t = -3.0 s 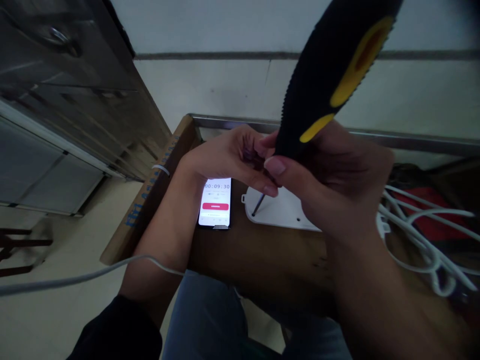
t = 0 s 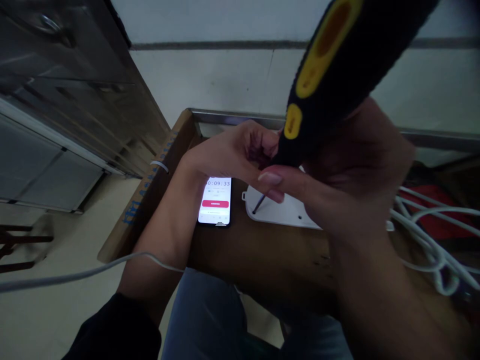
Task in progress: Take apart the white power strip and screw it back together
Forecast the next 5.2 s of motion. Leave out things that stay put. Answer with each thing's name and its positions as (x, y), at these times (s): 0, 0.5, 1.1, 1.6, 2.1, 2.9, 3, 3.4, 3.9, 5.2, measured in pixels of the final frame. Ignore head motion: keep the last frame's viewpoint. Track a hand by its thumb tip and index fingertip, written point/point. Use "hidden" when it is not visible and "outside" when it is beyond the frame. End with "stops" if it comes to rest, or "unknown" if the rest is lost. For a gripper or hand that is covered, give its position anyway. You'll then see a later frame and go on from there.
black and yellow screwdriver: (324, 98) (332, 95) (342, 97) (342, 96) (343, 95) (343, 97) (343, 97) (341, 97) (340, 99) (331, 114)
left hand: (282, 202)/(261, 169) (280, 190)/(286, 181) (288, 194)/(269, 179) (288, 188)/(274, 179) (291, 190)/(274, 181) (286, 187)/(279, 180) (286, 187)/(281, 178) (292, 188)/(283, 181) (292, 187)/(281, 179) (297, 187)/(252, 161)
right hand: (261, 182)/(289, 143) (266, 182)/(290, 128) (265, 177)/(280, 143) (265, 174)/(282, 152) (265, 174)/(280, 148) (265, 169)/(282, 150) (269, 169)/(283, 149) (265, 170)/(281, 141) (265, 170)/(280, 146) (280, 164)/(297, 144)

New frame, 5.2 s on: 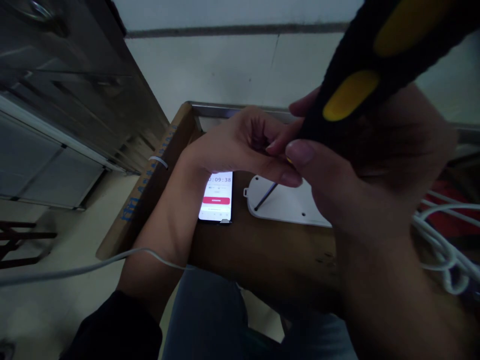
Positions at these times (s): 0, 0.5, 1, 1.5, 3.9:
black and yellow screwdriver: (347, 98) (341, 95) (331, 91) (330, 92) outside
white power strip: (305, 204) (305, 204) (305, 204) (305, 204) (323, 197)
left hand: (306, 181)/(256, 154) (301, 194)/(266, 168) (297, 192)/(265, 159) (298, 186)/(264, 158) (272, 207)/(288, 171)
right hand: (286, 157)/(306, 134) (271, 166)/(300, 139) (279, 161)/(304, 118) (290, 140)/(308, 114) outside

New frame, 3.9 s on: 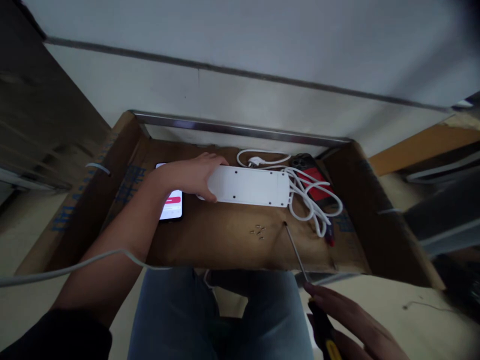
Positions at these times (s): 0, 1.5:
black and yellow screwdriver: (315, 305) (315, 249)
white power strip: (246, 186) (258, 198)
left hand: (214, 200)/(226, 171) (221, 207)/(236, 192)
right hand: (335, 328)/(313, 290) (319, 253)/(309, 236)

